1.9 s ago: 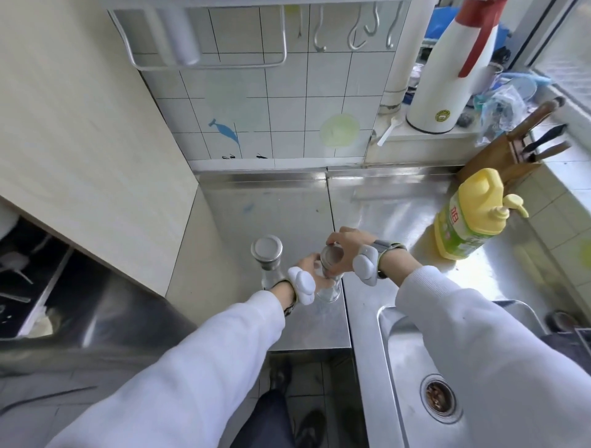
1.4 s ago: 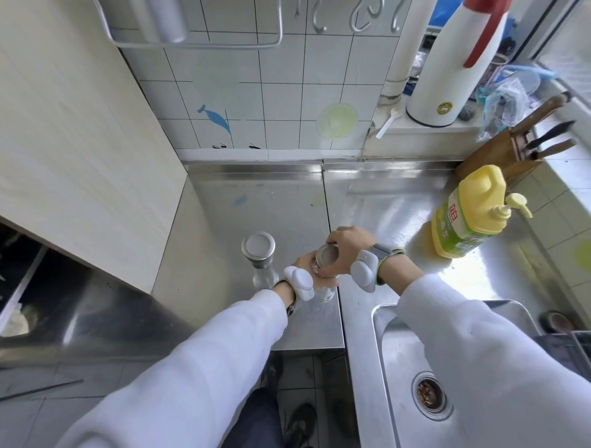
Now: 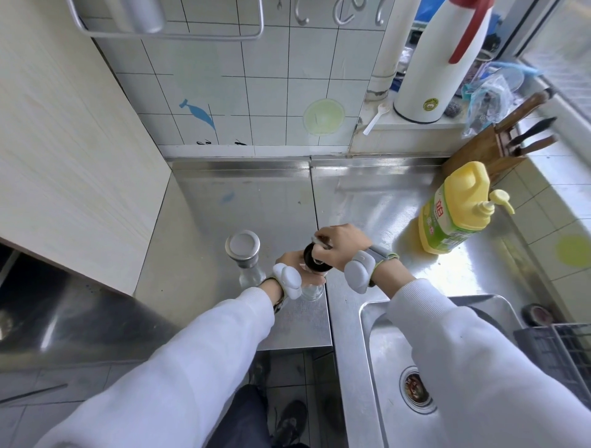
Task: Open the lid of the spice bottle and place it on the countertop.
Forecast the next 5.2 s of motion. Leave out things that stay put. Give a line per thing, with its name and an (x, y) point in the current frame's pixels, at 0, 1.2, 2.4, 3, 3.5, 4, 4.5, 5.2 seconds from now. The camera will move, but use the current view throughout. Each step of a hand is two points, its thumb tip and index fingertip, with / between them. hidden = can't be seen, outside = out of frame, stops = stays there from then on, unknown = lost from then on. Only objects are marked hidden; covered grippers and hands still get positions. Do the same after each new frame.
round steel lid: (322, 243) (350, 270) (344, 274) stops
round steel lid: (242, 244) (242, 244) (242, 244) (242, 244) (239, 241) (236, 238) (237, 236) (263, 215)
left hand: (320, 279)/(314, 271) (318, 291)/(316, 269) (280, 301)/(280, 295) (234, 280)/(227, 272) (236, 260)/(243, 252) (246, 269)/(244, 249) (243, 267)/(235, 253) (253, 308)/(251, 297)
right hand: (317, 246)/(321, 247) (346, 273)/(349, 274) (328, 314)/(327, 319) (258, 276)/(273, 268) (232, 259)/(247, 228) (228, 253)/(239, 232) (228, 251)/(238, 234) (267, 212)/(270, 216)

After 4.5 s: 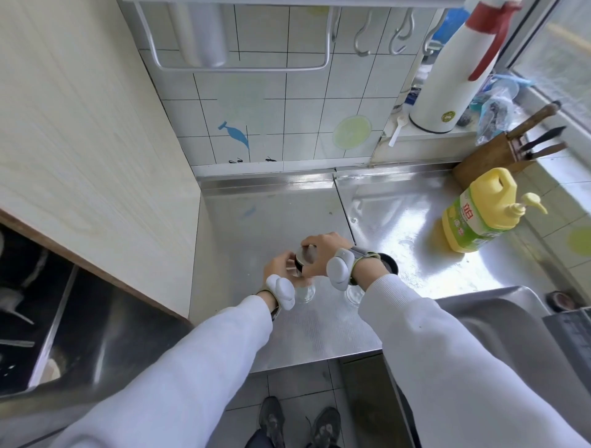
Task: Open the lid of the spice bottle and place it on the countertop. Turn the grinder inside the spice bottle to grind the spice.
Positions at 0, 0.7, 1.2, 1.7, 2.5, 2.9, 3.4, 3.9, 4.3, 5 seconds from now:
glass spice grinder bottle with steel top: (369, 280) (369, 280) (369, 280) (374, 278) (374, 278) (377, 277) (392, 229) (375, 153) (361, 120) (340, 91)
round steel lid: (307, 253) (327, 231) (376, 223) (390, 241) (382, 256) stops
left hand: (314, 281)/(303, 269) (320, 320)/(315, 309) (361, 303)/(344, 273) (380, 293)/(367, 273) (380, 295)/(374, 284) (375, 294)/(368, 289) (397, 250)/(402, 244) (391, 158)/(370, 135) (388, 107)/(366, 90) (367, 86)/(342, 62)
right hand: (300, 267)/(302, 250) (330, 227)/(331, 230) (379, 221)/(383, 222) (390, 245)/(390, 238) (385, 257)/(386, 259) (396, 257)/(397, 264) (380, 234)/(374, 249) (359, 173)/(347, 189) (344, 145)/(336, 171) (362, 22)/(373, 37)

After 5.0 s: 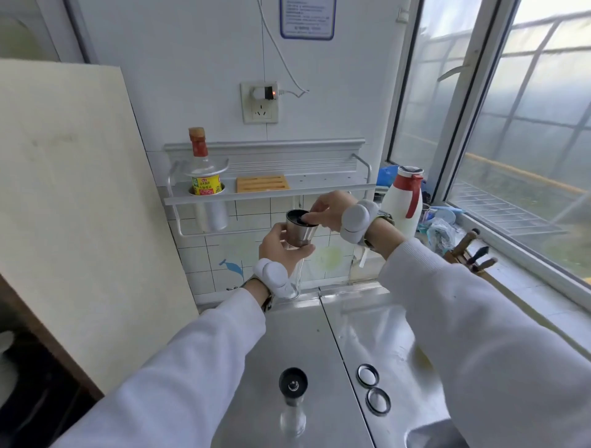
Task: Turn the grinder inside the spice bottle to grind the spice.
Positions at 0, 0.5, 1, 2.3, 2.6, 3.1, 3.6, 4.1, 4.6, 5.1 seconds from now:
glass spice grinder bottle with steel top: (295, 251) (314, 244) (326, 253) (297, 250) (296, 249) (290, 245) (290, 245) (291, 248) (291, 249) (292, 253)
left hand: (313, 247)/(297, 233) (335, 240)/(316, 222) (345, 248)/(327, 233) (316, 247)/(304, 232) (316, 245)/(304, 230) (310, 241)/(299, 226) (310, 241)/(300, 225) (311, 243)/(300, 226) (311, 245)/(300, 228) (310, 249)/(299, 231)
right hand: (302, 217)/(313, 220) (318, 207)/(330, 211) (326, 220)/(333, 218) (303, 219)/(300, 214) (294, 215)/(303, 212) (292, 213)/(300, 211) (294, 215)/(294, 211) (300, 215)/(296, 213) (300, 219)/(294, 215) (299, 222)/(295, 218)

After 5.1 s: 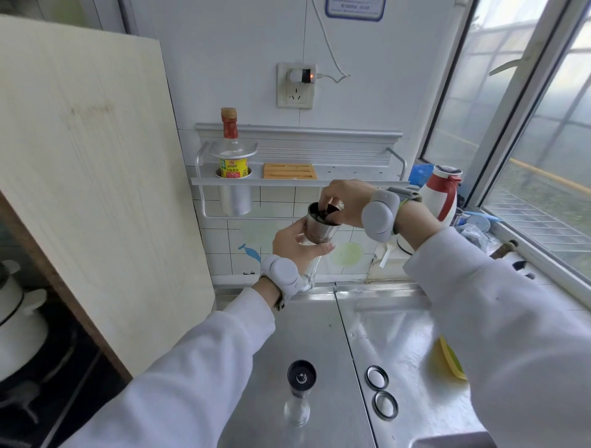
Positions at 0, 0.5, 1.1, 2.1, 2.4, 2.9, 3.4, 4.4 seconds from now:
right hand: (326, 214)/(322, 210) (330, 218)/(319, 215) (325, 219)/(318, 216) (323, 219)/(326, 219) (325, 221)/(324, 217) (317, 217)/(324, 213) (320, 214)/(311, 210) (318, 215)/(307, 208)

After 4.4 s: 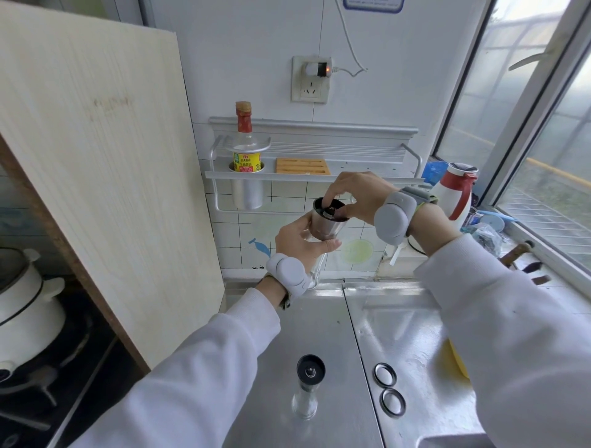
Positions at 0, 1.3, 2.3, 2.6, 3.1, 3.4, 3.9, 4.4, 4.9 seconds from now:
right hand: (333, 210)/(321, 204) (341, 206)/(329, 203) (335, 225)/(330, 204) (328, 216)/(330, 207) (325, 210)/(320, 207) (328, 210)/(318, 203) (324, 206)/(325, 202) (322, 205)/(325, 203) (333, 210)/(320, 205)

